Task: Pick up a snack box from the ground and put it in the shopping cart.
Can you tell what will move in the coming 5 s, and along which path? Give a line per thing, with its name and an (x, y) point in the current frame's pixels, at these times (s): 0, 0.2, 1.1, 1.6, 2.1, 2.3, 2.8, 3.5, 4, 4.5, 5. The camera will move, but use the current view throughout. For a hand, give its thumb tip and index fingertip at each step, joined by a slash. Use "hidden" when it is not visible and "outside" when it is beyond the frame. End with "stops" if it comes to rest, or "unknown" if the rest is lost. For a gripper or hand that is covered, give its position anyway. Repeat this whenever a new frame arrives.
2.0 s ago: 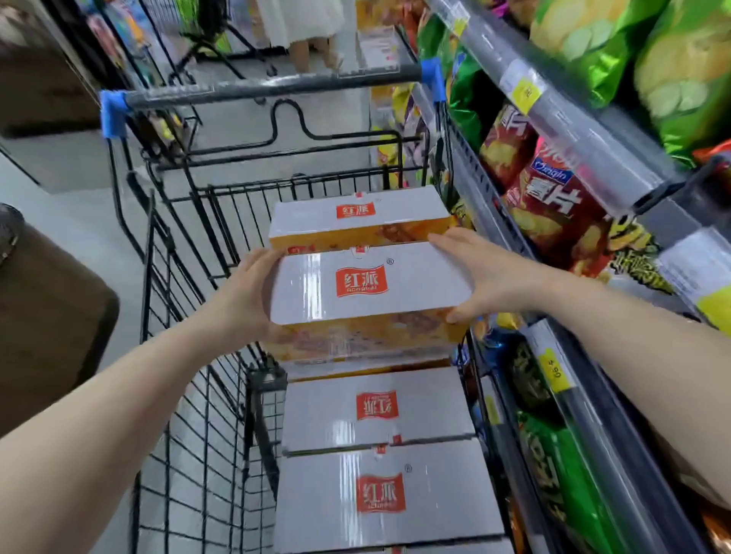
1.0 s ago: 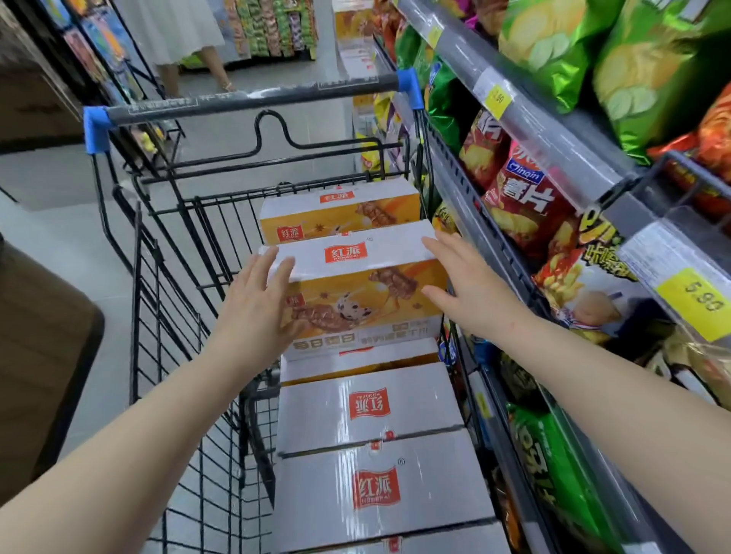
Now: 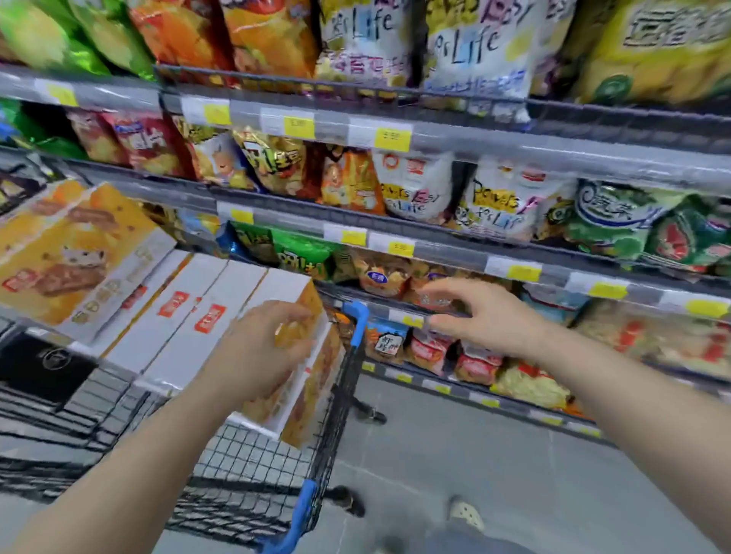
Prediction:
left hand: (318, 332)/(315, 302) (454, 334)/(456, 296) outside unknown
right hand: (420, 314)/(408, 282) (577, 353)/(564, 314) unknown

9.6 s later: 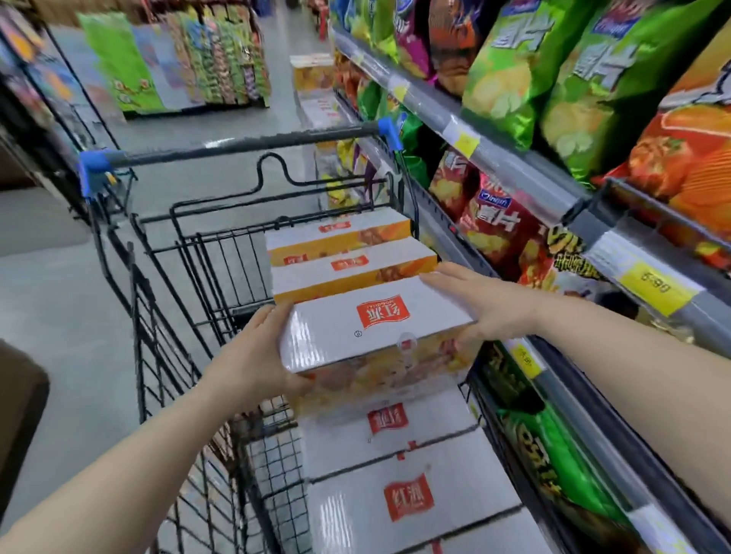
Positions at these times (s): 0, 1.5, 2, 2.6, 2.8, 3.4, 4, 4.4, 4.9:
yellow and white snack box: (379, 343) outside hidden hidden hidden hidden hidden hidden hidden
left hand: (319, 381)/(296, 291) outside unknown

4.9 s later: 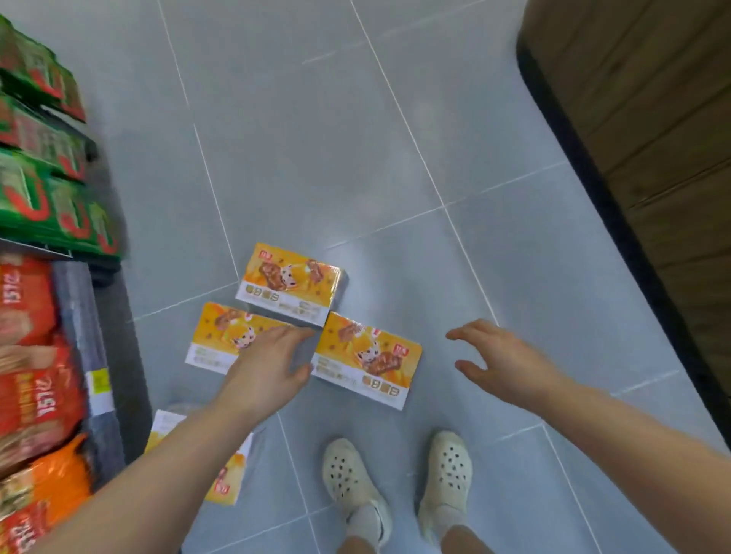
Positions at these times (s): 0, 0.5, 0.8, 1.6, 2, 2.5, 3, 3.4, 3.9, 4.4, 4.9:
yellow and white snack box: (365, 360) (367, 359) (365, 362) (349, 367) hidden hidden hidden hidden hidden hidden hidden
left hand: (317, 361)/(315, 328) (336, 348)/(330, 309) (345, 347)/(326, 305) (277, 492)/(230, 359) unknown
right hand: (451, 356)/(438, 326) (405, 368)/(416, 332) (394, 363)/(407, 343) (447, 398)/(467, 243) unknown

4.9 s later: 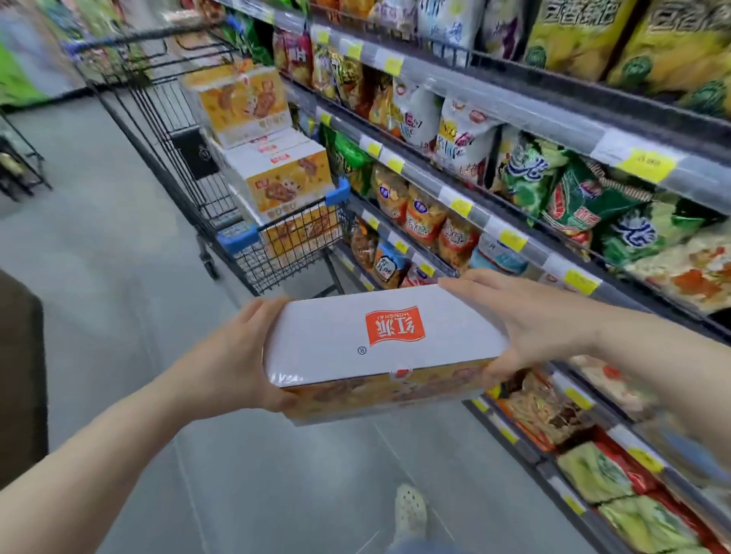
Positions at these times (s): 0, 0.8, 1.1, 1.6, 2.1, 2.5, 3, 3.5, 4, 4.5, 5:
yellow and white snack box: (385, 351) (305, 157) (266, 108) (252, 97) (251, 106) (252, 109) (252, 110) (252, 110) hidden hidden hidden
left hand: (301, 408)/(306, 296) (246, 155)/(245, 118) (211, 99)/(211, 73) (222, 102)/(205, 69) (229, 104)/(206, 82) (226, 109)/(208, 83) (233, 77)/(231, 65) (329, 85)/(343, 70) (563, 196)/(590, 211) outside unknown
right hand: (467, 377)/(426, 273) (353, 154)/(326, 101) (304, 104)/(285, 61) (286, 89)/(262, 53) (282, 94)/(261, 72) (281, 91)/(262, 75) (288, 67)/(284, 53) (376, 92)/(384, 75) (622, 281)/(650, 254) outside unknown

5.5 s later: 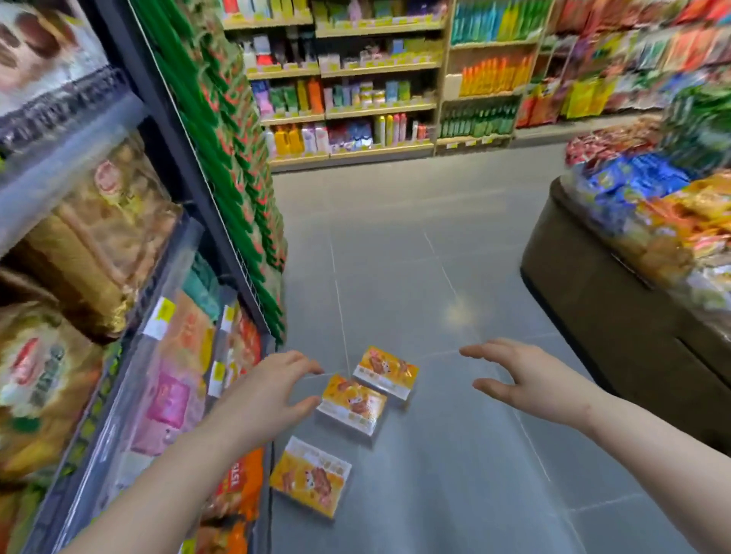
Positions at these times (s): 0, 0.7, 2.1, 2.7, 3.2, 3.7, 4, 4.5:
yellow and white snack box: (386, 372) (386, 372) (385, 380) (409, 309) (405, 216) (382, 152) (373, 146) (369, 225)
left hand: (327, 383)/(332, 351) (394, 246)/(390, 244) (376, 360)/(366, 341) (388, 318)/(377, 284) (373, 229)/(372, 199) (348, 179)/(336, 135) (349, 173)/(322, 128) (400, 258)/(324, 216)
right hand: (466, 375)/(449, 341) (461, 243)/(451, 237) (407, 372)/(412, 370) (424, 310)/(432, 287) (438, 226)/(425, 184) (425, 166)/(398, 122) (414, 149)/(376, 105) (411, 195)/(349, 163)

